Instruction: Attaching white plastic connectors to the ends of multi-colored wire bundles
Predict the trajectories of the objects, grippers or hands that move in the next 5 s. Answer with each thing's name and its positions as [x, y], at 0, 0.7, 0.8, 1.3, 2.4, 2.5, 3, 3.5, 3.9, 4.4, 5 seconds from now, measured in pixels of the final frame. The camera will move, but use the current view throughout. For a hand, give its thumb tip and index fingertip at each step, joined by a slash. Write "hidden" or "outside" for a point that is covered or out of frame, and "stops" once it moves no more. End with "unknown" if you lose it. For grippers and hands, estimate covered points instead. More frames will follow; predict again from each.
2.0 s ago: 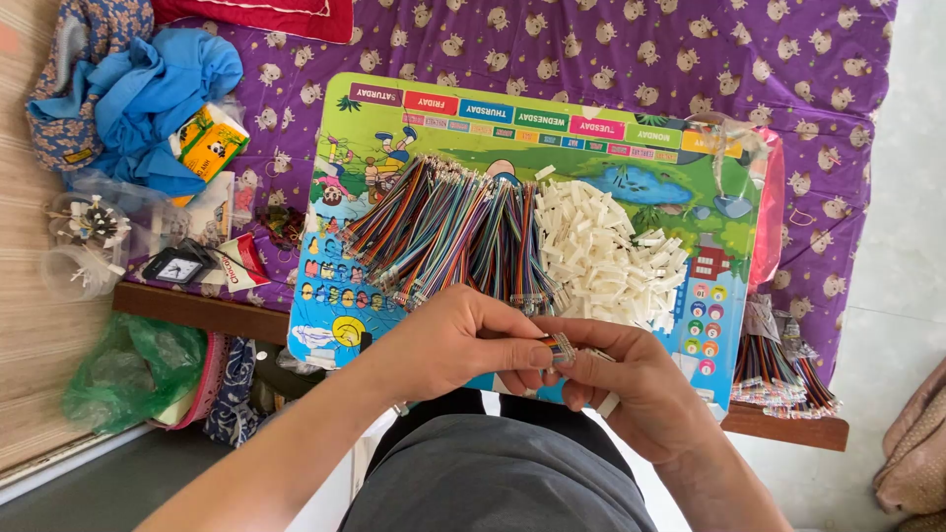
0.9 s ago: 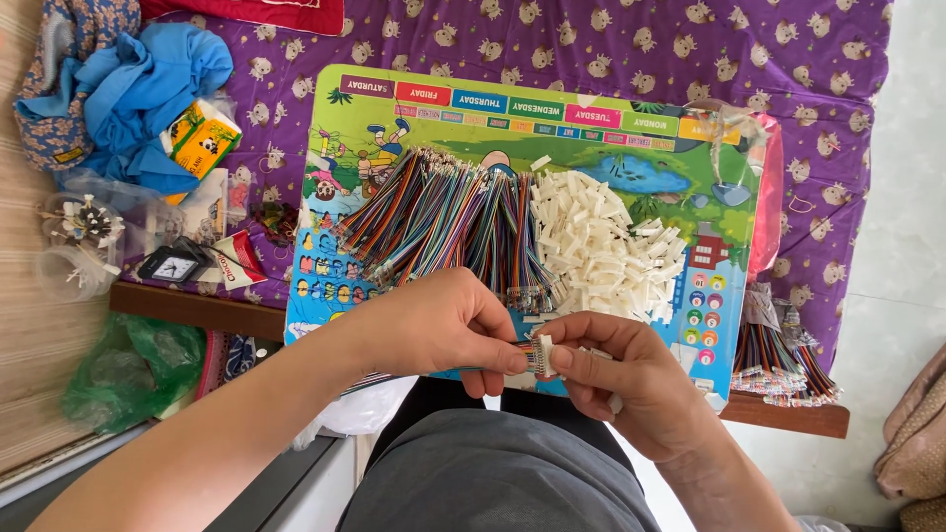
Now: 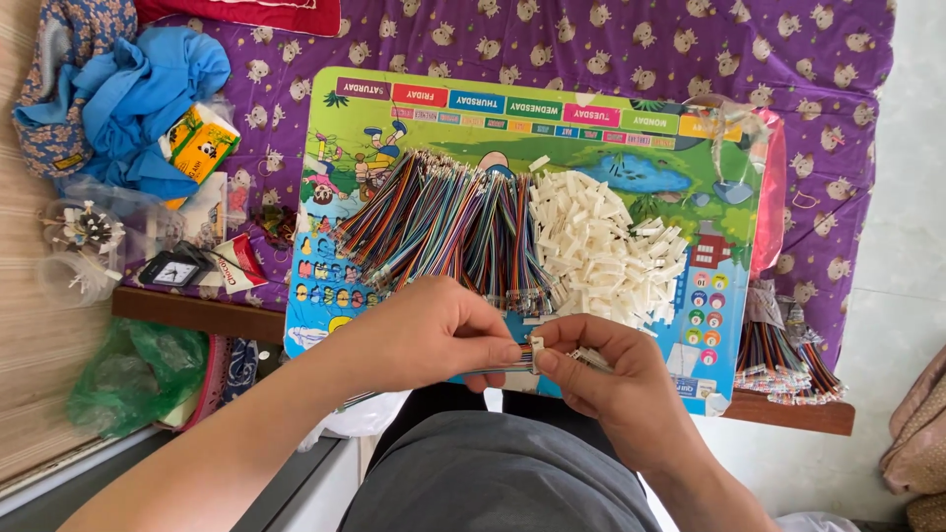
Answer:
multi-colored ribbon wire: [443, 375] [478, 343] [476, 339] [474, 354] [471, 353] [473, 353] [467, 369] [412, 345] [431, 356] stops
multi-colored ribbon wire: hidden hidden hidden hidden hidden hidden hidden hidden hidden [539, 216] [511, 269]
white plastic connector: [537, 353] [541, 340] [537, 332] [542, 339] [540, 338] [539, 339] [522, 352] [483, 337] [485, 348] stops
pile of multi-colored wires: [443, 229] [443, 229] [443, 229] [443, 229] [443, 229] [443, 229] [443, 229] [443, 229] [440, 217] [449, 189] [449, 189]
left hand: [524, 357]/[509, 380] [521, 347]/[483, 367] [519, 338]/[473, 354] [506, 327]/[501, 346] [512, 329]/[502, 338] [506, 330]/[499, 340] [510, 343]/[503, 365] [463, 359]/[456, 347] [457, 303]/[433, 327] [497, 304]/[493, 326] [516, 222]/[534, 226]
right hand: [538, 355]/[532, 346] [543, 345]/[540, 333] [539, 337]/[537, 329] [548, 342]/[541, 327] [546, 343]/[539, 329] [546, 347]/[536, 332] [526, 358]/[523, 352] [529, 292]/[548, 287] [523, 279]/[536, 280] [558, 265]/[549, 274] [531, 350]/[530, 364]

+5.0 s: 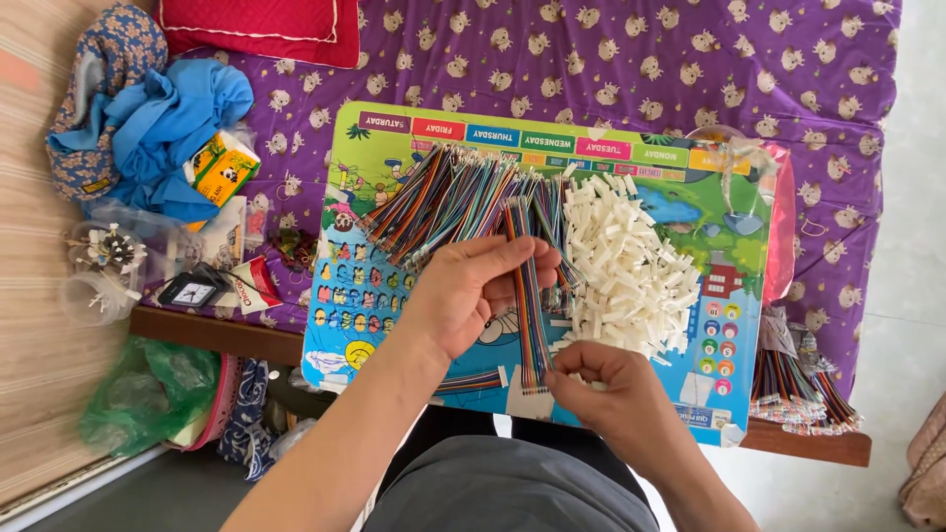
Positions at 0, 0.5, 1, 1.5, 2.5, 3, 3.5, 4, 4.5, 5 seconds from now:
multi-colored ribbon wire: [528, 296] [535, 385] [516, 379] [516, 379] [486, 389] [464, 394] [455, 390] [450, 395] [448, 395] [443, 389]
white plastic connector: hidden hidden hidden hidden hidden [571, 361] [563, 366] [560, 379] [547, 367] [529, 388]
handful of white connectors: hidden hidden hidden hidden hidden [626, 365] [623, 367] [618, 375] [599, 375] [583, 389]
left hand: [535, 252]/[551, 255] [583, 346]/[594, 352] [580, 325]/[593, 336] [575, 338]/[586, 346] [558, 379]/[564, 390] [547, 392]/[545, 407] [542, 392]/[530, 406] [537, 395]/[520, 413] [532, 387]/[515, 408] [517, 403]/[498, 418]
right hand: [546, 375]/[546, 389] [605, 289]/[569, 282] [587, 291]/[562, 290] [599, 298]/[555, 315] [581, 373]/[547, 346] [583, 368]/[569, 358] [577, 371]/[561, 354] [571, 386]/[561, 363] [551, 370]/[546, 360] [527, 392]/[529, 391]

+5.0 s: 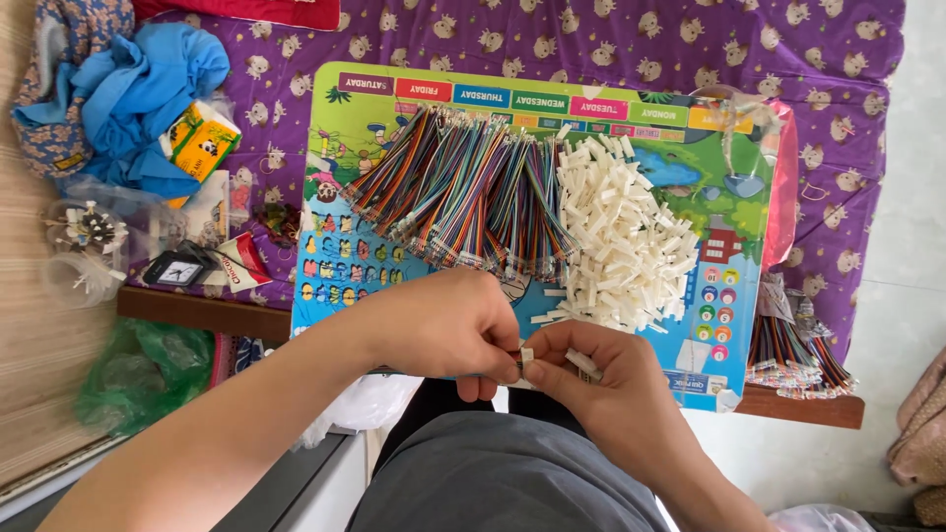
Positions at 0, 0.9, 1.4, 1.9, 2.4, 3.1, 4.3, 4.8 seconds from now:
multi-colored ribbon wire: [436, 365] [474, 354] [480, 344] [484, 329] [423, 319] [399, 326] stops
multi-colored ribbon wire: hidden hidden hidden hidden [549, 207] [567, 239] [539, 355] [533, 373]
white plastic connector: [526, 362] [542, 342] [542, 335] [539, 324] [488, 307] hidden hidden hidden
handful of white connectors: [582, 362] [598, 346] [594, 340] [585, 335] hidden hidden hidden hidden
left hand: [513, 378]/[494, 393] [519, 323]/[506, 339] [517, 321]/[502, 341] [523, 333]/[496, 358] [475, 370]/[484, 311] [567, 295]/[585, 291] [606, 296]/[605, 320] [598, 320]/[584, 353]
right hand: [524, 366]/[526, 365] [548, 344]/[540, 334] [546, 335]/[541, 334] [542, 327]/[540, 321] [556, 246]/[568, 255] [563, 327]/[561, 352] [625, 285]/[595, 261] [608, 290]/[572, 288]

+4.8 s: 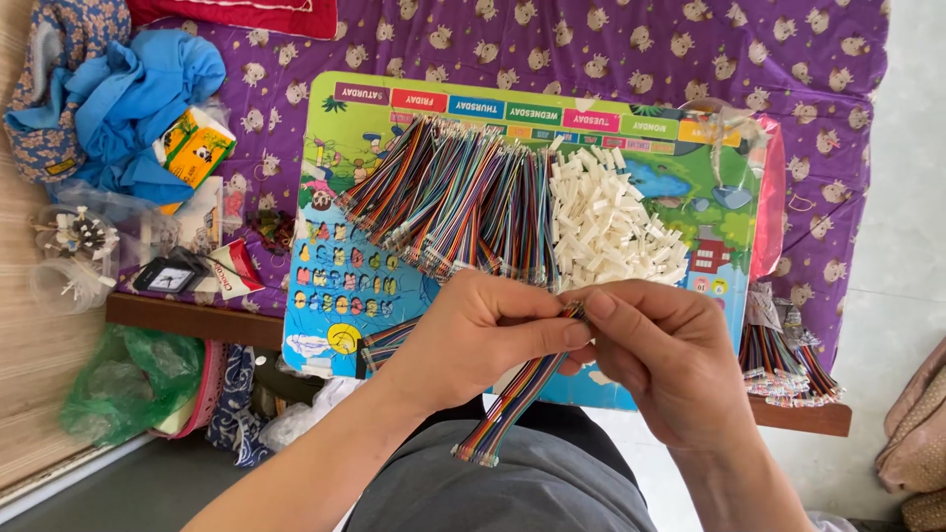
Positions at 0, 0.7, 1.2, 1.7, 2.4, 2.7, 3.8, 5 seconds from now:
multi-colored ribbon wire: [525, 384] [524, 382] [516, 386] [491, 344] [475, 375] [463, 386] [457, 371] [451, 375]
white plastic connector: hidden hidden hidden hidden [560, 332] [562, 352] [565, 352] [562, 362]
handful of white connectors: hidden hidden hidden [582, 344] [597, 374] [600, 387] [608, 382] hidden
left hand: [588, 332]/[574, 364] [585, 336]/[581, 356] [580, 334]/[574, 356] [546, 304]/[555, 316] [550, 367]/[551, 384] [544, 376]/[542, 391] [542, 366]/[525, 389] [541, 376]/[522, 397]
right hand: [599, 302]/[563, 299] [592, 297]/[576, 309] [582, 305]/[558, 303] [611, 294]/[558, 281] [563, 352]/[545, 307] [575, 364]/[561, 347] [581, 360]/[566, 340] [577, 371]/[561, 354]

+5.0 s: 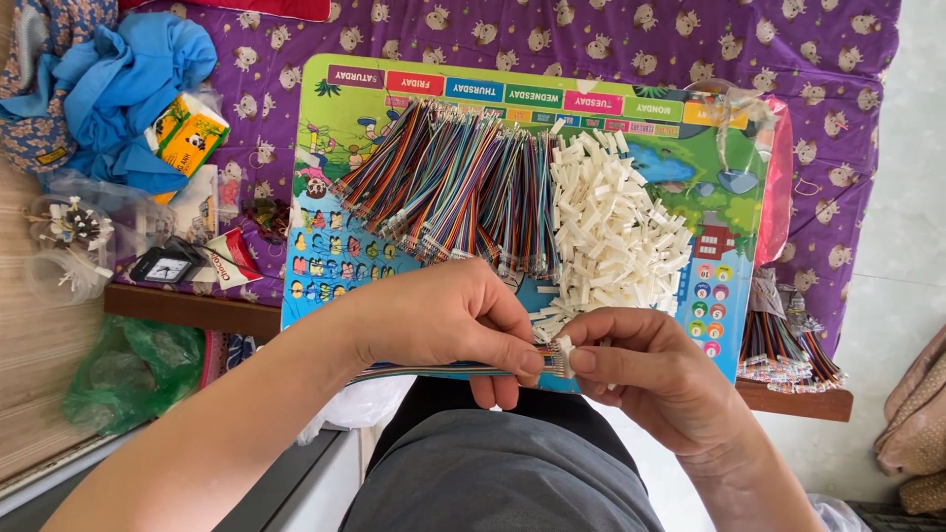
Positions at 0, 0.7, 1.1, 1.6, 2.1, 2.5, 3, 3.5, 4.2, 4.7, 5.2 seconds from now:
multi-colored ribbon wire: [451, 368] [451, 367] [452, 362] [470, 366] [465, 369] [480, 347] [488, 368] [490, 367] [428, 320] [389, 337] [389, 337]
multi-colored ribbon wire: hidden hidden hidden hidden hidden hidden hidden hidden hidden [456, 199] [517, 228]
white plastic connector: [565, 353] [559, 348] [555, 344] [555, 347] [552, 348] [550, 329] [560, 339] [561, 340] [478, 311] [470, 311] hidden
left hand: [543, 369]/[523, 391] [540, 368]/[521, 382] [537, 361]/[512, 379] [528, 351]/[509, 388] [537, 357]/[516, 390] [535, 345]/[507, 373] [525, 322]/[515, 341] [525, 323]/[512, 340] [458, 307]/[465, 312] [440, 245]/[417, 241] [525, 303]/[537, 280]
right hand: [579, 362]/[563, 345] [572, 355]/[561, 336] [560, 350]/[557, 336] [557, 356]/[552, 338] [555, 355]/[553, 344] [552, 335]/[547, 326] [564, 342]/[559, 330] [564, 346]/[560, 332] [539, 324]/[523, 332] [515, 306]/[502, 311] [513, 302]/[509, 320]

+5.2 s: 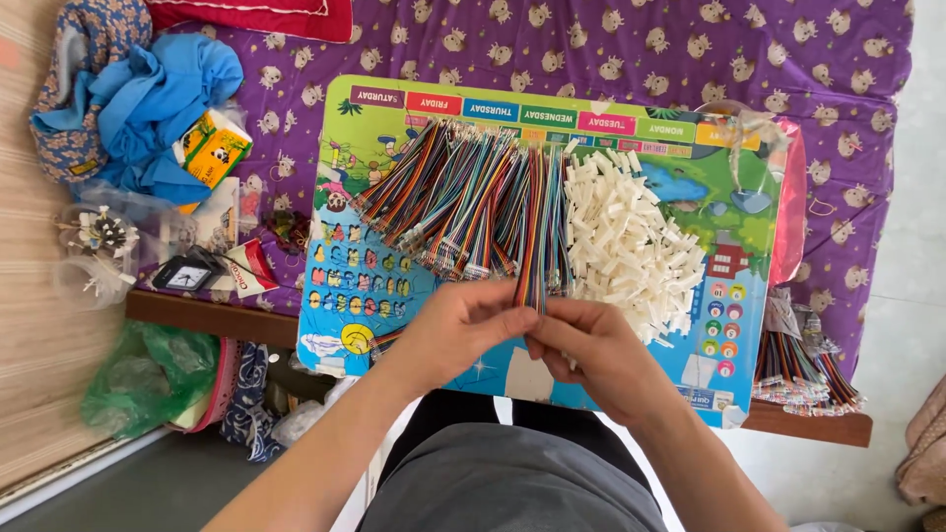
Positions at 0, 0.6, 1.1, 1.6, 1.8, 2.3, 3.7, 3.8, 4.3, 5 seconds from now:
multi-colored ribbon wire: [532, 244] [530, 340] [531, 394] [518, 365] [525, 366] [504, 357] [471, 391] [470, 391] stops
white plastic connector: hidden hidden hidden hidden hidden [612, 316] [575, 379] stops
handful of white connectors: hidden hidden hidden hidden hidden [604, 335] hidden hidden [627, 409] hidden
left hand: [539, 318]/[551, 295] [576, 292]/[586, 304] [585, 348]/[593, 359] [578, 326]/[584, 341] [582, 330]/[589, 344] [560, 323]/[568, 334] [558, 398]/[536, 417] stops
right hand: [527, 316]/[522, 334] [614, 311]/[653, 373] [608, 293]/[650, 354] [594, 295]/[566, 301] [600, 295]/[573, 313] [604, 326]/[578, 292] [586, 392]/[569, 368] [585, 391]/[568, 367] [582, 385]/[566, 361] [585, 390]/[567, 373]

